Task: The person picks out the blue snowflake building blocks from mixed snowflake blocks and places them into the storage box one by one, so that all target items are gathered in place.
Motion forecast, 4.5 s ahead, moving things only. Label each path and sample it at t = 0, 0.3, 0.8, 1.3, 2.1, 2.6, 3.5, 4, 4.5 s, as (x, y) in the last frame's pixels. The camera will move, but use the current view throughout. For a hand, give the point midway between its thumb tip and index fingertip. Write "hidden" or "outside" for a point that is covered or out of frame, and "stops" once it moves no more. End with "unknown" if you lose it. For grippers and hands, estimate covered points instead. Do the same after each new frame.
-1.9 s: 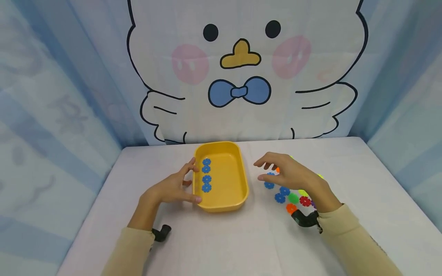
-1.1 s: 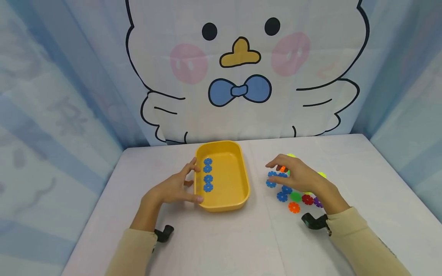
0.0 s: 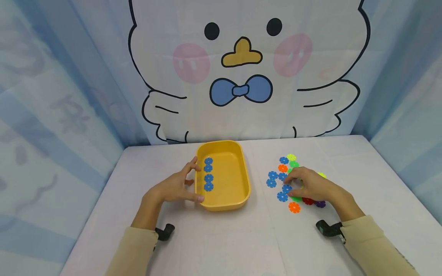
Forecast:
blue snowflake block: (287, 189) (286, 188) (286, 187) (288, 187) (275, 177) (266, 175) (241, 172) (232, 174) (221, 180)
right hand: (286, 189) (286, 190) (284, 188) (285, 189) (273, 179) (264, 178) (240, 174) (231, 176) (221, 182)

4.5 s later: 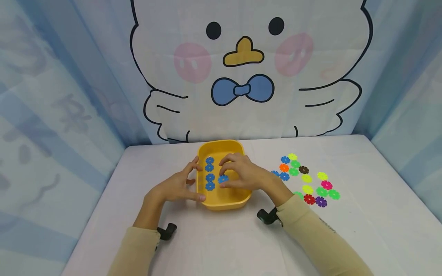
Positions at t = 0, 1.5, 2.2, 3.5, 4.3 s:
blue snowflake block: (223, 179) (212, 197) stops
right hand: (222, 182) (211, 198) (210, 195) (234, 183) (256, 177)

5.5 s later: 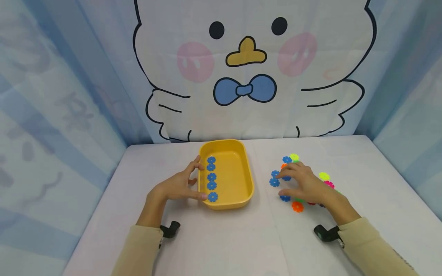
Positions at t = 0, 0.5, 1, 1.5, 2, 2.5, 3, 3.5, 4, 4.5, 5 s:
blue snowflake block: (285, 197) (285, 197) (285, 196) (284, 197) (283, 197) (280, 190) (274, 177) (264, 168) (257, 160) (246, 155) (237, 152)
right hand: (278, 187) (284, 195) (284, 197) (281, 197) (280, 199) (278, 193) (270, 180) (263, 171) (255, 162) (243, 158) (236, 155)

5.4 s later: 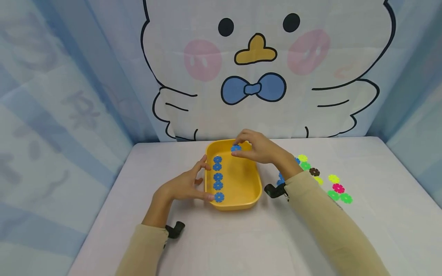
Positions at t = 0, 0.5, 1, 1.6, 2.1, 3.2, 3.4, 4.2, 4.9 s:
blue snowflake block: (236, 150) (226, 147) (222, 154) (225, 156) (228, 159) stops
right hand: (234, 151) (225, 148) (220, 155) (224, 158) (226, 161) (228, 155) (232, 156) (254, 154) (282, 160)

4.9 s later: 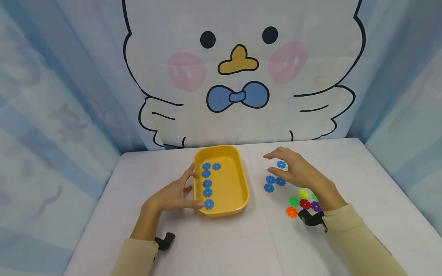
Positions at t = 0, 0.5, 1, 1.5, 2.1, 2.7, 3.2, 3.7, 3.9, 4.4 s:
blue snowflake block: (269, 188) (269, 188) (269, 188) (269, 187) (269, 188) (268, 190) (265, 181) (262, 173) (258, 172) (245, 165)
right hand: (267, 165) (272, 172) (269, 181) (268, 187) (268, 188) (267, 193) (263, 184) (261, 176) (256, 174) (243, 168)

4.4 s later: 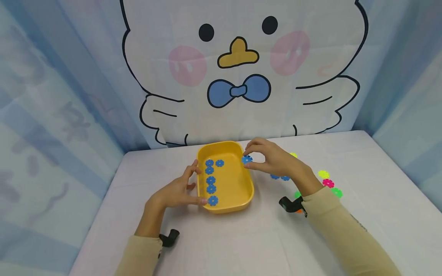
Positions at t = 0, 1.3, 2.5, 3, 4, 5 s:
blue snowflake block: (247, 159) (220, 154) (211, 158) (213, 164) (218, 168) (218, 170)
right hand: (245, 163) (218, 156) (211, 159) (213, 166) (216, 169) (217, 165)

